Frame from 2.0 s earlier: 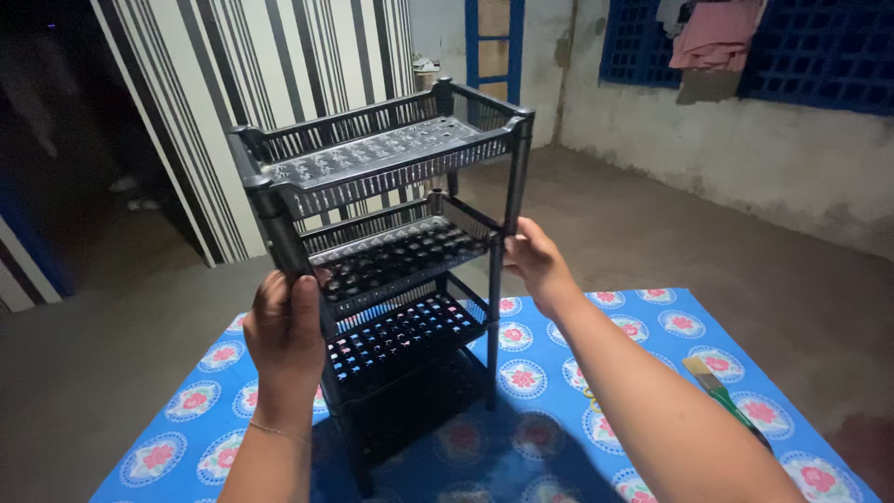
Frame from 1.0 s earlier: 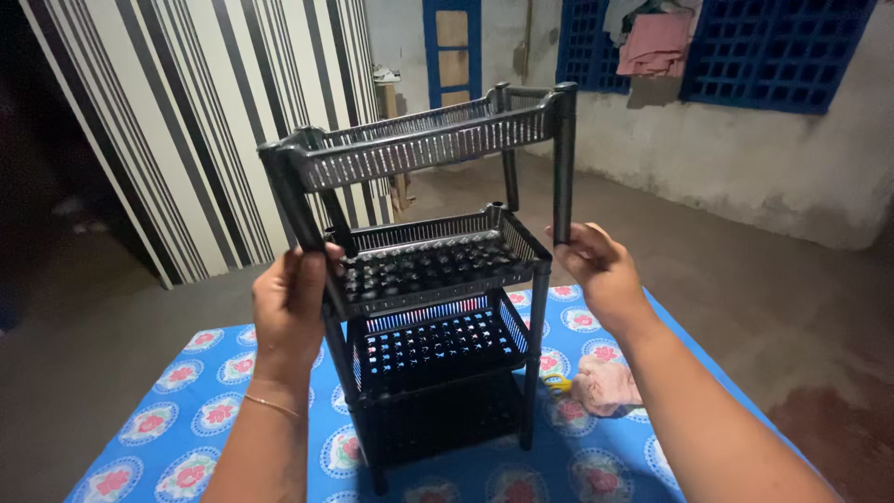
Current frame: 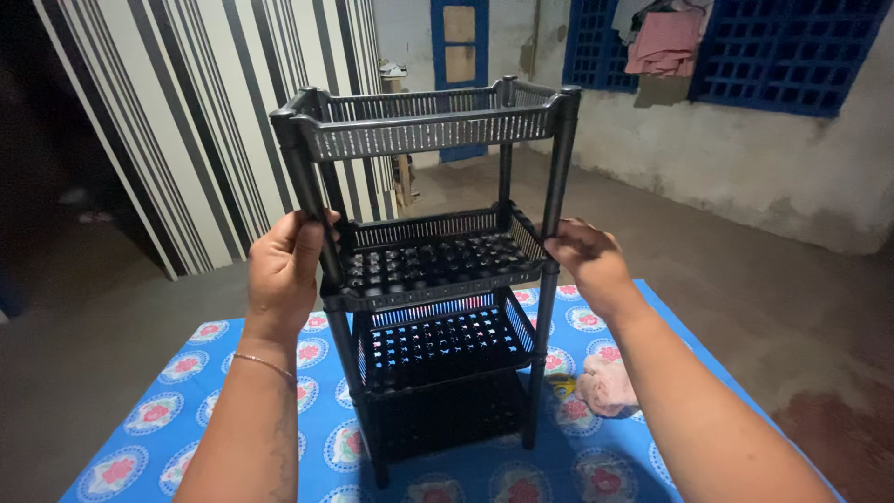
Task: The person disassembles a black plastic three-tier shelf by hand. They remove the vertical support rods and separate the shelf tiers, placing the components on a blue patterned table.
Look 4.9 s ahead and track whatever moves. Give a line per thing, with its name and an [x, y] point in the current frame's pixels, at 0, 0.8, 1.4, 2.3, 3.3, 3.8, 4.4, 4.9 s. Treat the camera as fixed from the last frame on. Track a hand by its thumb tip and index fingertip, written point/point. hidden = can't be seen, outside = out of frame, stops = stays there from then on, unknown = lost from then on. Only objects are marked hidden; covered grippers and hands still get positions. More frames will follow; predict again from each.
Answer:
left hand: [317, 223]/[336, 219] [319, 243]/[336, 232] [314, 245]/[332, 236] [314, 245]/[330, 235] [316, 246]/[333, 237] [319, 250]/[332, 240] [319, 254]/[330, 240] [319, 289]/[318, 278]
right hand: [550, 246]/[539, 234] [560, 244]/[544, 237] [561, 249]/[543, 240] [556, 249]/[541, 243] [553, 240]/[543, 236] [553, 238]/[543, 232] [553, 246]/[543, 237] [565, 269]/[560, 262]

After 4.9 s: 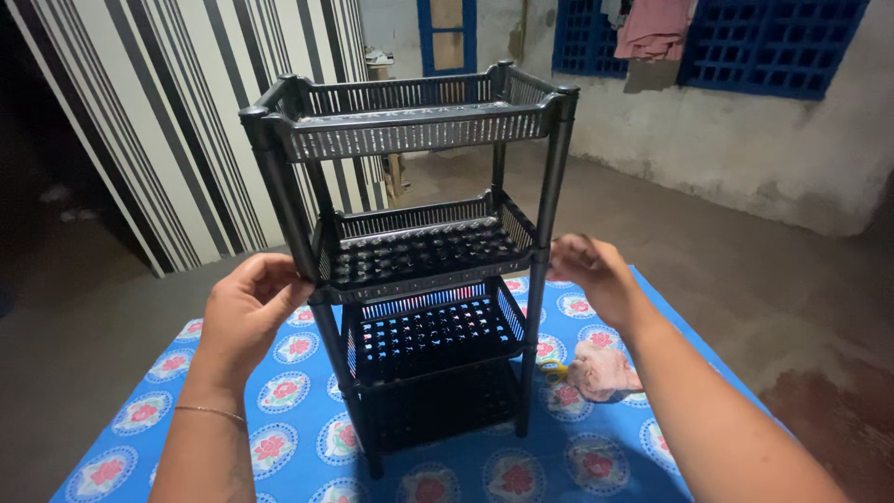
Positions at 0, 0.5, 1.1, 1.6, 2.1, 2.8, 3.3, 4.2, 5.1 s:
black plastic tiered shelf: [423, 274] [417, 268] [411, 270] [416, 264] [409, 264] [450, 265] [441, 270] [439, 273] [436, 264]
left hand: [307, 283]/[306, 272] [300, 253]/[297, 258] [313, 275]/[294, 247] [460, 332]/[436, 318] [474, 349]/[456, 331] [413, 332]/[402, 317] [356, 313]/[354, 279] [440, 337]/[419, 324] [343, 301]/[342, 289]
right hand: [556, 258]/[551, 251] [551, 280]/[532, 272] [522, 332]/[490, 301] [550, 264]/[549, 235] [526, 272]/[513, 256] [536, 307]/[533, 295] [485, 351]/[473, 333] [551, 274]/[558, 241] [560, 294]/[544, 276]

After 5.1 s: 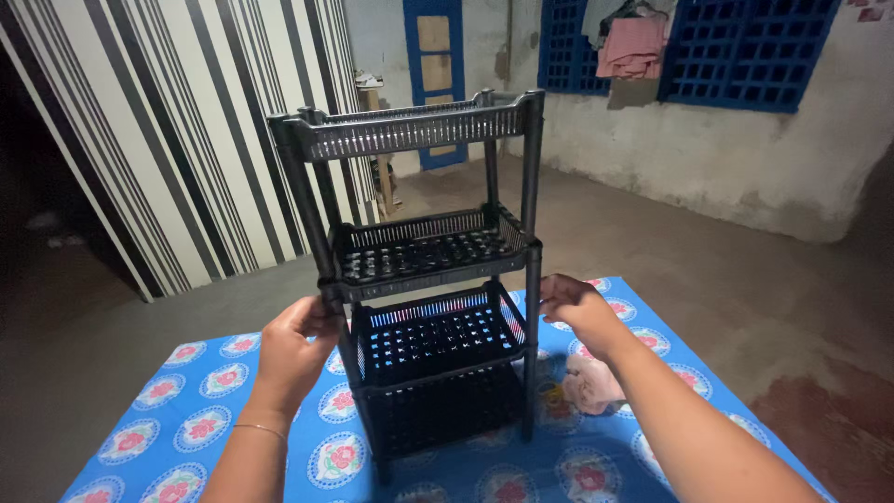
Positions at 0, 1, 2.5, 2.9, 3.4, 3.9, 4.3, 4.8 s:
left hand: [338, 323]/[337, 311] [310, 260]/[328, 260] [317, 261]/[332, 259] [315, 261]/[333, 261] [314, 263]/[335, 259] [319, 263]/[336, 260] [312, 260]/[334, 265] [356, 290]/[340, 272]
right hand: [552, 310]/[536, 293] [544, 226]/[537, 218] [535, 229]/[523, 224] stops

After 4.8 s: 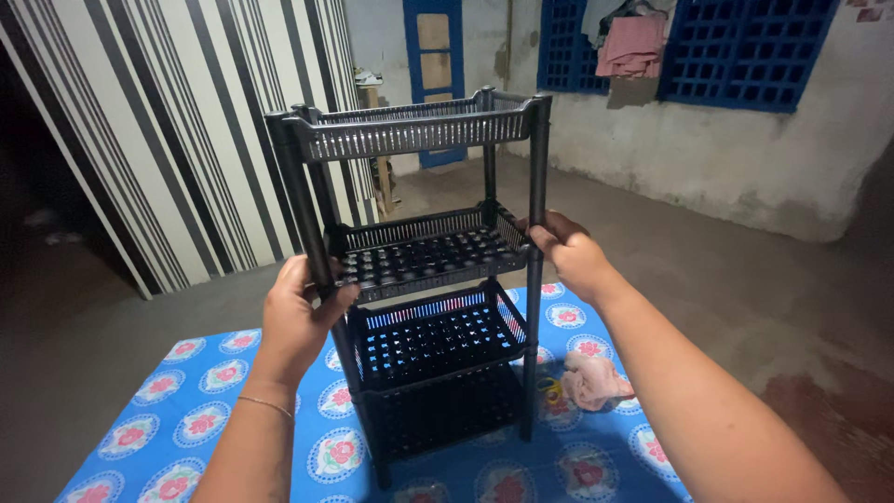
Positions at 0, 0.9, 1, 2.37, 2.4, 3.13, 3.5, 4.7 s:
black plastic tiered shelf: [427, 285] [427, 284] [427, 283] [427, 288] [427, 288] [426, 286] [424, 283] [419, 337]
left hand: [354, 288]/[338, 270] [325, 271]/[336, 264] [326, 270]/[335, 263] [325, 267]/[330, 263] [325, 268]/[330, 265] [353, 372]/[358, 353] [357, 397]/[352, 363] [353, 361]/[347, 370]
right hand: [533, 231]/[520, 224] [537, 231]/[522, 224] [544, 222]/[525, 220] [537, 233]/[523, 225] [536, 233]/[523, 225] [537, 333]/[529, 319] [535, 361]/[528, 359] [533, 343]/[527, 351]

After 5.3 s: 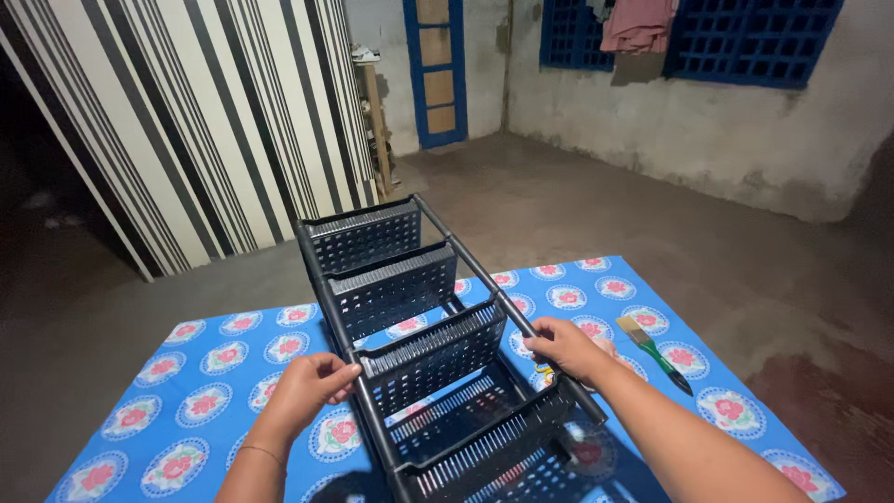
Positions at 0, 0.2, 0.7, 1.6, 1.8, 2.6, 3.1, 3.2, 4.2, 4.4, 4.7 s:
black plastic tiered shelf: [422, 352] [421, 359] [422, 377] [422, 374] [421, 374] [382, 375] [393, 374] [394, 374] [404, 364] [406, 364] [406, 371]
pink cloth: [601, 345] [601, 345] [601, 345] [604, 348] [618, 350] [620, 358] stops
left hand: [356, 369]/[349, 387] [358, 382]/[345, 403] [362, 405]/[338, 416] [414, 392]/[399, 364] [414, 396]/[395, 370] [412, 374]/[388, 346] [450, 404]/[439, 353] [449, 424]/[445, 361] [454, 416]/[437, 382] [456, 415]/[432, 401] [468, 419]/[445, 401]
right hand: [527, 342]/[529, 345] [524, 350]/[525, 348] [521, 351]/[518, 350] [590, 383]/[580, 368] [601, 386]/[594, 369] [546, 334]/[558, 307] [527, 353]/[534, 325] [529, 354]/[534, 326] [494, 400]/[499, 372] [487, 413]/[496, 387] [481, 413]/[497, 393]

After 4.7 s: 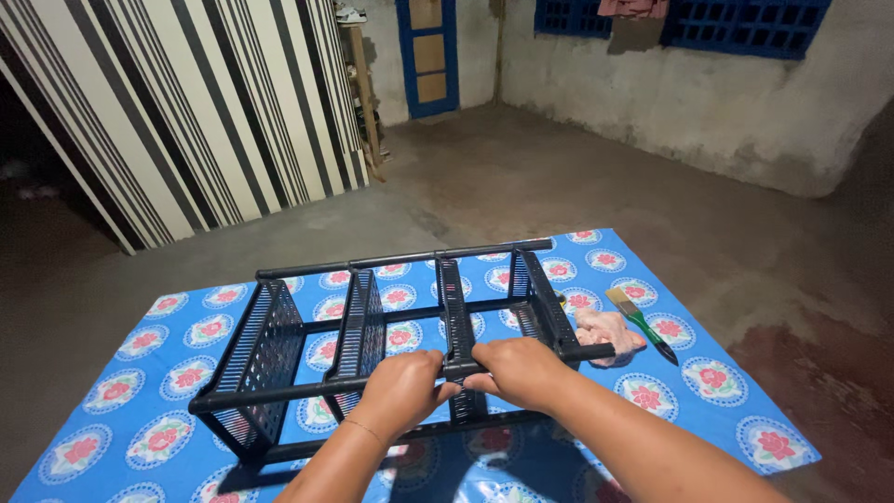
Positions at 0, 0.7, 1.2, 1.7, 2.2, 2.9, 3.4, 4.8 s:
black plastic tiered shelf: [394, 347] [394, 350] [395, 351] [395, 352] [395, 351] [395, 352] [389, 350] [367, 331]
left hand: [456, 393]/[434, 376] [452, 392]/[433, 381] [452, 394]/[433, 383] [452, 392]/[431, 384] [451, 392]/[433, 383] [453, 337]/[442, 326] [456, 333]/[455, 330] [453, 387]/[437, 386]
right hand: [469, 388]/[485, 367] [468, 387]/[487, 368] [469, 388]/[489, 370] [470, 387]/[490, 372] [468, 387]/[490, 375] [534, 314]/[549, 285] [545, 320]/[556, 303] [532, 359]/[545, 356]

